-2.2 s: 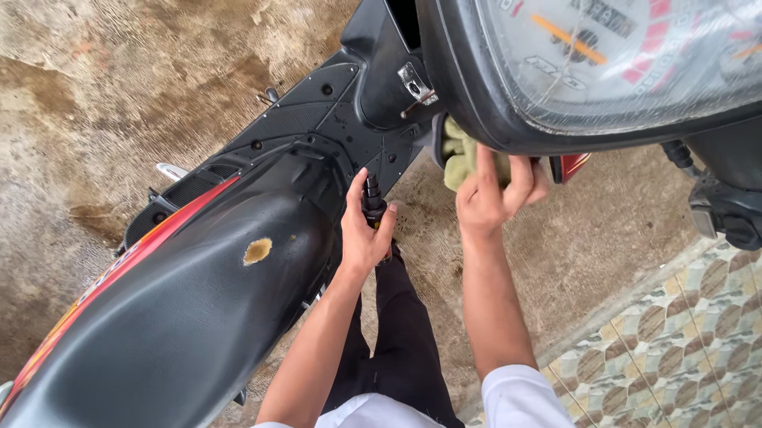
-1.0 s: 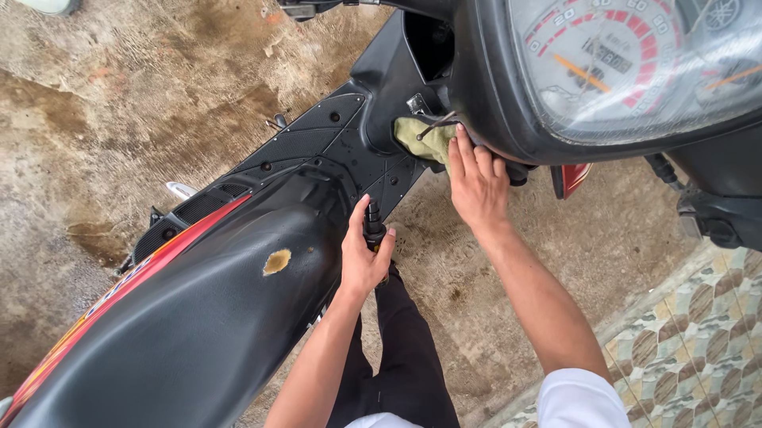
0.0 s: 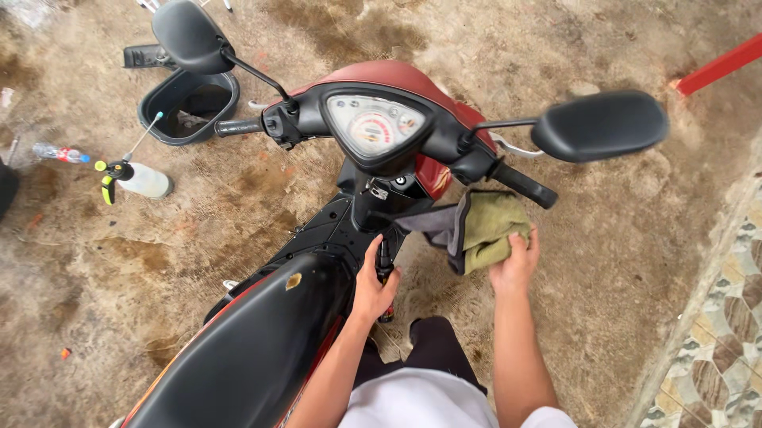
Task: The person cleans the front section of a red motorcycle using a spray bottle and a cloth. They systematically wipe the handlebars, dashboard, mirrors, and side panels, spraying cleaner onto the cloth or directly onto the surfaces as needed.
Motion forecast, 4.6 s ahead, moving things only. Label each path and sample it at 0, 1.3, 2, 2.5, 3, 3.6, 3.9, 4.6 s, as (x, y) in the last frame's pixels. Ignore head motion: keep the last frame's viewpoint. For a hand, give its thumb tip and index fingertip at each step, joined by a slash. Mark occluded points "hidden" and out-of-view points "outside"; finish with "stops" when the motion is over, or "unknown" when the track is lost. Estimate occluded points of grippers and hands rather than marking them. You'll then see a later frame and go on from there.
small black spray bottle: (385, 276) (459, 179) (450, 189) (446, 189) (456, 192) (461, 187) (462, 188) (428, 212)
green and grey cloth: (474, 229) (521, 163) (475, 145) (474, 139) (505, 156) (465, 137) (474, 127) (484, 143)
left hand: (397, 269)/(379, 234) (471, 172)/(445, 135) (461, 173)/(433, 140) (458, 174)/(429, 141) (469, 180)/(444, 145) (474, 177)/(450, 141) (477, 178)/(451, 141) (442, 197)/(411, 165)
right hand: (514, 234)/(521, 219) (550, 127)/(561, 104) (456, 145)/(485, 108) (453, 139)/(494, 79) (513, 160)/(513, 115) (453, 126)/(476, 88) (451, 144)/(487, 86) (467, 139)/(493, 92)

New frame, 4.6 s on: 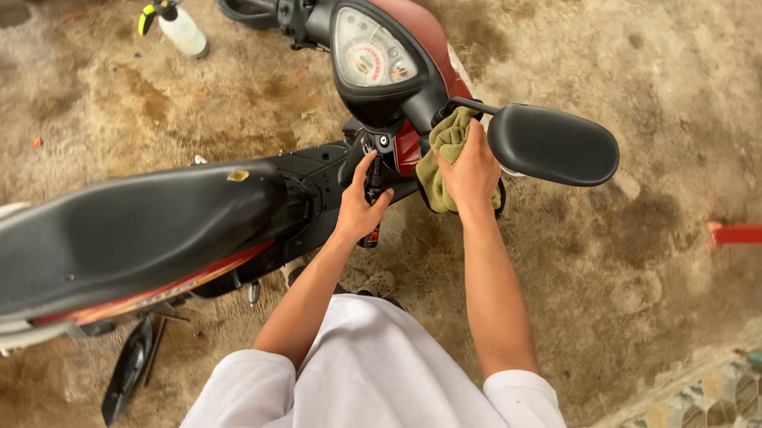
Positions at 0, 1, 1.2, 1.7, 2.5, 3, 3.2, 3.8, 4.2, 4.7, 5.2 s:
small black spray bottle: (373, 200) (275, 197) (306, 202) (363, 191) (354, 176) (361, 176) (353, 179) (339, 178) (336, 178) (333, 174) (343, 166)
green and grey cloth: (450, 160) (355, 279) (359, 258) (358, 277) (394, 205) (398, 196) (389, 188) (402, 181) (401, 177) (398, 177) (406, 177)
left hand: (390, 191)/(375, 151) (292, 193)/(288, 155) (319, 200)/(321, 164) (372, 194)/(380, 162) (365, 177)/(360, 143) (367, 185)/(366, 148) (361, 184)/(361, 147) (349, 185)/(349, 147) (344, 184)/(344, 147) (341, 184)/(340, 145) (353, 176)/(349, 136)
right hand: (437, 151)/(474, 117) (367, 266)/(388, 267) (368, 246)/(390, 246) (368, 266)/(390, 270) (410, 191)/(415, 183) (412, 174)/(416, 171) (394, 184)/(413, 170) (412, 166)/(439, 166) (381, 179)/(391, 167) (397, 179)/(406, 161) (419, 147)/(437, 145)

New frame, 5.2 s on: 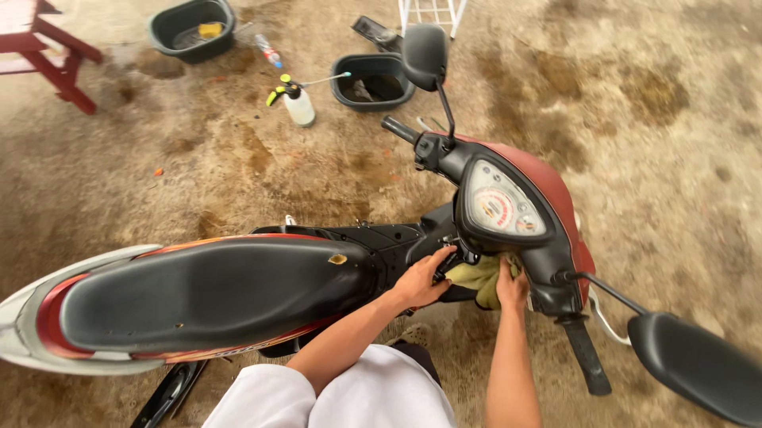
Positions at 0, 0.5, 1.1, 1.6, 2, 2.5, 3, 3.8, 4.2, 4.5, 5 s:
small black spray bottle: (441, 271) (435, 280) (362, 334) outside outside outside (298, 357) (296, 343) (298, 346) (301, 349) (304, 350)
green and grey cloth: (482, 278) (487, 275) (472, 319) (408, 346) (402, 378) (396, 378) (366, 347) (356, 293) (359, 294) (359, 302) (335, 300)
left hand: (448, 283)/(454, 245) (446, 289)/(441, 250) (376, 328)/(358, 293) (246, 412)/(204, 403) outside outside/(269, 417) (304, 351)/(289, 337) (306, 339)/(282, 330) (309, 342)/(285, 333) (312, 345)/(289, 337) (315, 346)/(293, 336)
right hand: (504, 256)/(520, 256) (499, 260)/(516, 255) (513, 305)/(494, 290) (436, 327)/(418, 316) (418, 351)/(400, 339) (412, 353)/(394, 351) (373, 339)/(377, 325) (339, 300)/(362, 287) (344, 305)/(360, 277) (353, 313)/(361, 290) (329, 305)/(334, 298)

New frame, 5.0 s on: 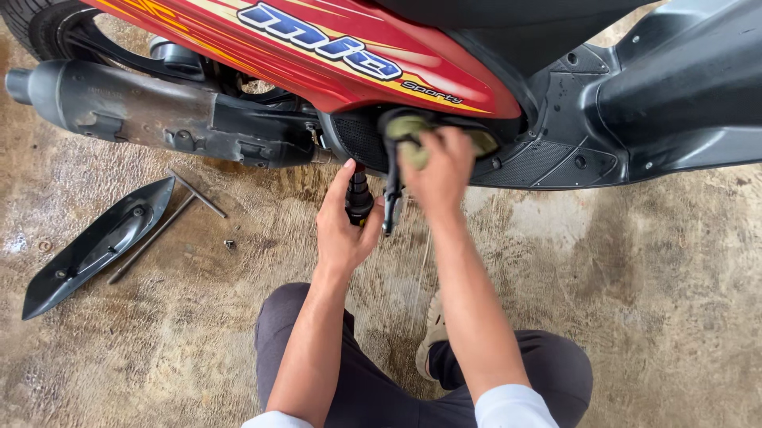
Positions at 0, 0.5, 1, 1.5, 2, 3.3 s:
small black spray bottle: (358, 200) (355, 200) (356, 207) (363, 217) (371, 215) (419, 227)
green and grey cloth: (423, 145) (434, 153) (427, 177) (440, 185) (451, 185) (491, 233)
left hand: (378, 200)/(348, 163) (375, 203)/(343, 168) (375, 203)/(341, 169) (385, 215)/(353, 176) (392, 218)/(365, 174) (425, 229)/(421, 191)
right hand: (407, 152)/(421, 141) (428, 163)/(446, 133) (414, 188)/(422, 165) (424, 194)/(436, 170) (409, 201)/(429, 180) (490, 223)/(493, 209)

